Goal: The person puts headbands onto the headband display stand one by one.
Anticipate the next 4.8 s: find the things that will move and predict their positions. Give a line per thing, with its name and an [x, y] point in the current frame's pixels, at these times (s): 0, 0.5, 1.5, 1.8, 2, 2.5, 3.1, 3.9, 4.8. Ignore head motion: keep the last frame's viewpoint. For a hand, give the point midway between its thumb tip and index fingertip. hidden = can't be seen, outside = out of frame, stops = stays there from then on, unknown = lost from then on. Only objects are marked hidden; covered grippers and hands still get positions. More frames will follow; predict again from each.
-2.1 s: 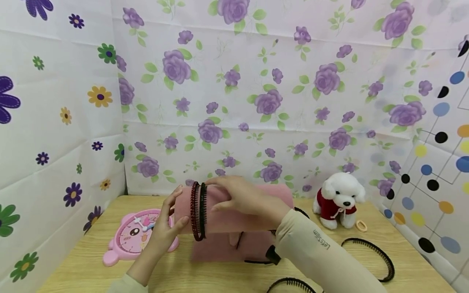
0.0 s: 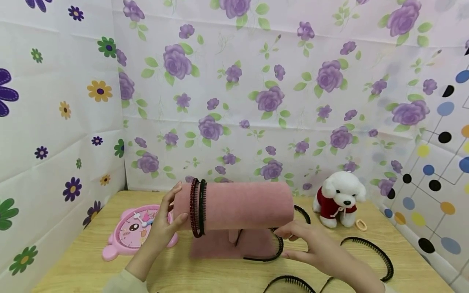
gray toothed headband: [294, 279] [294, 279] [294, 279] [299, 279] [299, 278] [299, 272] [302, 266] [311, 249] [323, 227]
right hand: [274, 241] [286, 258] [296, 281] [296, 282] [297, 281] [296, 274] [296, 266] [297, 244] [307, 221]

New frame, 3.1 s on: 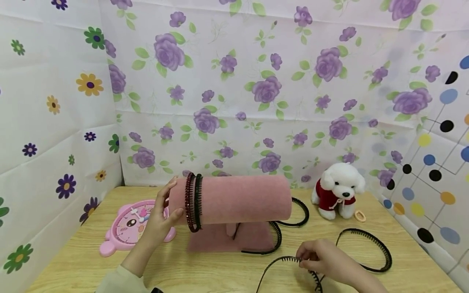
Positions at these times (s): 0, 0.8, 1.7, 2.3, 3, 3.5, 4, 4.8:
gray toothed headband: [298, 260] [308, 244] [320, 221] [325, 208] [309, 186] [299, 189] [289, 193] [286, 194]
right hand: [293, 259] [294, 238] [305, 215] [308, 202] [293, 177] [282, 176] [274, 177] [271, 176]

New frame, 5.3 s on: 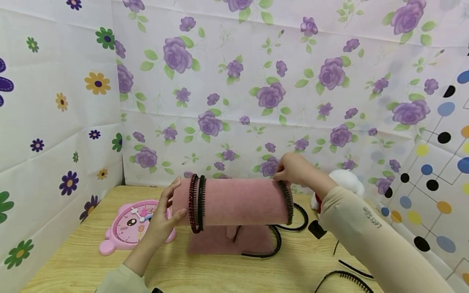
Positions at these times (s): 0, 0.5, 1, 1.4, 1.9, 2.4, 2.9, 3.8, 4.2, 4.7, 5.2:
gray toothed headband: [287, 198] [281, 198] [281, 198] [280, 198] [278, 199] [274, 198] [268, 199] [256, 200] [252, 200] [246, 201] [241, 200]
right hand: [272, 179] [268, 178] [271, 176] [271, 183] [268, 191] [265, 191] [258, 191] [247, 192] [243, 192] [238, 191] [232, 191]

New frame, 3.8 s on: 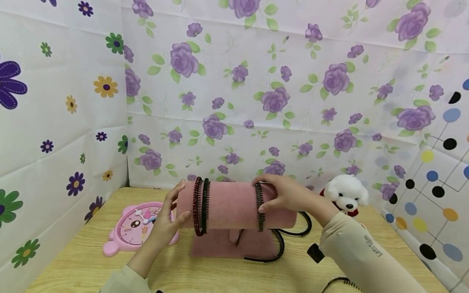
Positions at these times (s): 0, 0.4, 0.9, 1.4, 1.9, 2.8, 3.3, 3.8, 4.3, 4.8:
gray toothed headband: [260, 203] [256, 203] [250, 204] [244, 204] [238, 204] [225, 204] [219, 204] [216, 205] stops
right hand: [251, 195] [247, 195] [242, 194] [236, 194] [230, 194] [218, 194] [212, 194] [209, 193] [211, 192] [231, 187]

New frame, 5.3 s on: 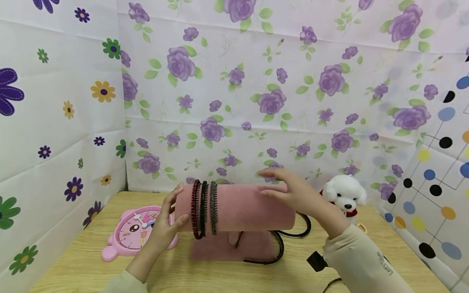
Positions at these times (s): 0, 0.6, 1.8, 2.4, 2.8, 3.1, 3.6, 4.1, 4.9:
black toothed headband: [281, 244] [281, 244] [281, 244] [281, 244] [281, 244] [281, 244] [283, 243] [289, 237] [313, 207]
right hand: [256, 183] [289, 185] [283, 222] [278, 237] [277, 240] [276, 240] [277, 239] [281, 227] [305, 206]

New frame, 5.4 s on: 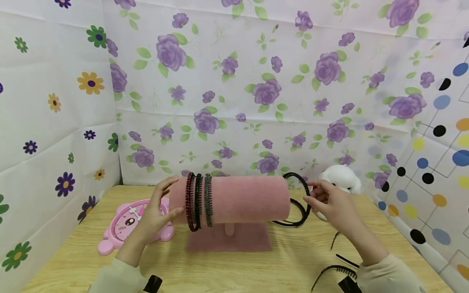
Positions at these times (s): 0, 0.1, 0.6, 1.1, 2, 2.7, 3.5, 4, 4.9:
black toothed headband: [306, 189] [302, 189] [287, 190] [283, 192] [280, 195] [278, 196] [264, 197] [256, 198] [242, 199]
right hand: [300, 190] [296, 189] [282, 189] [277, 190] [278, 186] [270, 193] [257, 193] [249, 193] [236, 192]

